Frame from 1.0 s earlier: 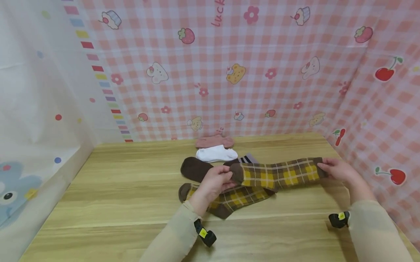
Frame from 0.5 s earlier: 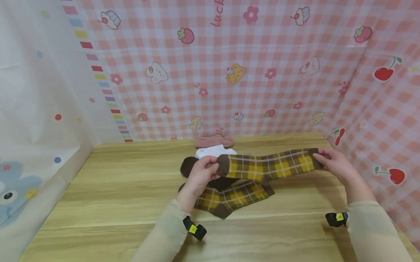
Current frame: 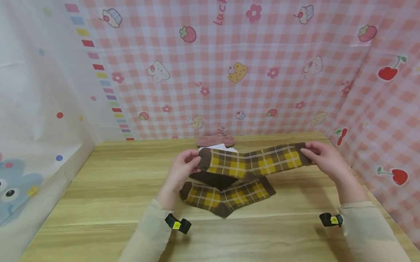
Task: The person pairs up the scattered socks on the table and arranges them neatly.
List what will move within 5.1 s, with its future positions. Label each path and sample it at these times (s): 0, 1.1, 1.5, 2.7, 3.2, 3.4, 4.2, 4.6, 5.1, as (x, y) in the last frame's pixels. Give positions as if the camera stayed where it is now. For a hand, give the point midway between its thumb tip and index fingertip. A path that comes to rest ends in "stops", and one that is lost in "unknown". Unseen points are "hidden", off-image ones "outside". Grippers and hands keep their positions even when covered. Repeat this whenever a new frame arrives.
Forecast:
yellow and brown plaid sock: (251, 164) (229, 194) (229, 195) (228, 198) stops
left hand: (201, 156) (185, 176) (184, 179) (181, 184) (183, 178) (186, 180) (188, 185) (188, 185) (193, 185)
right hand: (296, 149) (269, 171) (269, 172) (265, 175) (265, 175) (265, 176) (262, 175) stops

